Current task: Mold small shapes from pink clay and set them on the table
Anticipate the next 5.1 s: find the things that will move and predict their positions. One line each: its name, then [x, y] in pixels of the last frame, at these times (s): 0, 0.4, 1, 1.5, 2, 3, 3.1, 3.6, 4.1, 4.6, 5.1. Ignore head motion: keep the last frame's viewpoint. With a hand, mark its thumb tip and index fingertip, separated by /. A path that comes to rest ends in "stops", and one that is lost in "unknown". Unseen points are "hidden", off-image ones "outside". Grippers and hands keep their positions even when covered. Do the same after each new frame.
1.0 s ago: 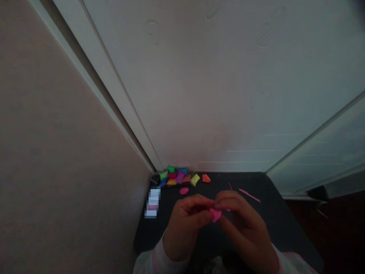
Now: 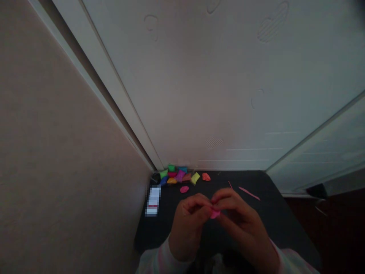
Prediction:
small pink clay cone: [215, 213] [219, 213] [214, 212] [208, 207] [208, 211] [212, 206] [214, 204] [220, 208] [218, 221] [223, 226] [225, 224]
left hand: [210, 206]/[213, 208] [213, 215]/[218, 210] [208, 211]/[217, 211] [203, 205]/[210, 203] [207, 211]/[206, 214] [212, 208]/[214, 209] [214, 206]/[216, 205] [219, 210]/[220, 209] [217, 222]/[219, 221] [220, 229]/[223, 226] [219, 226]/[224, 219]
right hand: [215, 214]/[212, 213] [216, 214]/[218, 213] [212, 213]/[215, 208] [208, 206]/[209, 207] [208, 211]/[207, 211] [214, 206]/[212, 207] [216, 202]/[214, 202] [223, 205]/[220, 206] [222, 217]/[217, 219] [224, 223]/[220, 223] [221, 224]/[222, 225]

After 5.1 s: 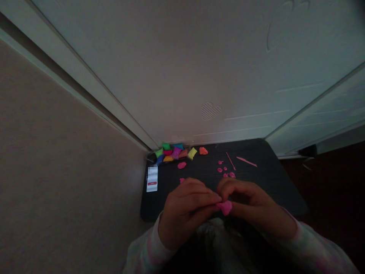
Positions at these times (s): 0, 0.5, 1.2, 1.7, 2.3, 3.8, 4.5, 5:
small pink clay cone: [226, 207] [226, 204] [224, 203] [228, 206] [220, 196] [215, 188] stops
left hand: [219, 210]/[226, 203] [220, 206]/[224, 200] [218, 206]/[223, 203] [223, 210]/[229, 207] [215, 197]/[216, 192] [211, 185]/[212, 185] stops
right hand: [221, 207]/[222, 208] [221, 203]/[223, 205] [220, 202]/[222, 205] [224, 209]/[228, 204] [220, 197]/[221, 198] [221, 193]/[215, 191] stops

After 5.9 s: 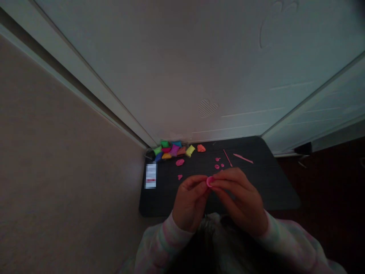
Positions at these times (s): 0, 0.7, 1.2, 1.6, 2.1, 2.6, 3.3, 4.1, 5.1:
right hand: [217, 188]/[210, 186] [214, 190]/[210, 185] [213, 190]/[210, 185] [215, 186]/[210, 184] [213, 187]/[210, 186] [213, 188]/[211, 187] [213, 188]/[211, 187] [224, 187]/[221, 175] [212, 183]/[212, 187]

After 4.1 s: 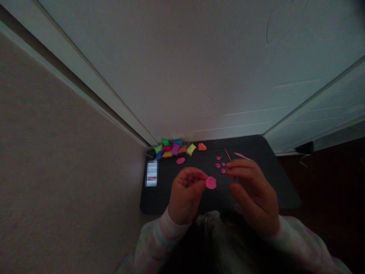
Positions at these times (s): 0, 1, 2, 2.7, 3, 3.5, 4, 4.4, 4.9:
small pink clay cone: [211, 183] [214, 186] [214, 189] stops
left hand: [209, 182]/[200, 174] [212, 188]/[203, 178] [210, 191]/[203, 182] [211, 192]/[205, 183] [211, 192]/[206, 183] [211, 192]/[205, 183] [211, 191]/[204, 182] [209, 190]/[202, 181] [211, 192]/[204, 183]
right hand: [226, 187]/[223, 175] [213, 182]/[214, 186] [214, 183]/[212, 188] [217, 183]/[213, 189] [213, 185]/[214, 192] [213, 184]/[213, 189] [214, 182]/[213, 186] [214, 184]/[214, 189] [211, 187]/[212, 191]

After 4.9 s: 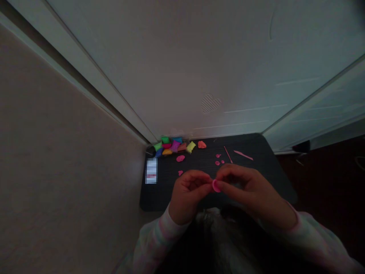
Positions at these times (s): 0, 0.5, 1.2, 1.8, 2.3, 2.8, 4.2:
small pink clay cone: [216, 186] [218, 187] [218, 192] [219, 195] [217, 191] [214, 189] [212, 175]
left hand: [214, 188]/[207, 179] [215, 188]/[209, 179] [216, 194]/[210, 181] [218, 196]/[212, 182] [216, 193]/[210, 180] [211, 188]/[207, 177] [205, 182]/[201, 172]
right hand: [214, 183]/[216, 187] [215, 183]/[215, 186] [215, 190]/[218, 195] [216, 192]/[218, 199] [214, 190]/[217, 193] [217, 183]/[213, 177] [213, 182]/[211, 179]

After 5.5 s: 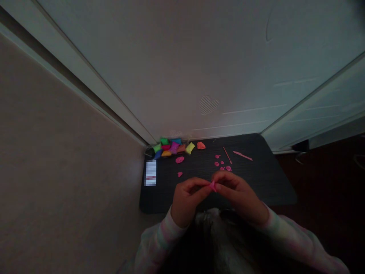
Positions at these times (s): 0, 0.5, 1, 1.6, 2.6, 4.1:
small pink clay cone: [213, 186] [216, 191] [209, 188] [201, 181] [203, 176] [199, 172]
left hand: [211, 188]/[212, 187] [214, 192]/[213, 190] [208, 186]/[208, 188] [197, 174]/[201, 189] [201, 176]/[202, 177] [196, 175]/[199, 181]
right hand: [213, 186]/[213, 186] [212, 192]/[214, 188] [217, 190]/[214, 180] [215, 191]/[210, 180] [216, 188]/[212, 181] [215, 185]/[211, 178]

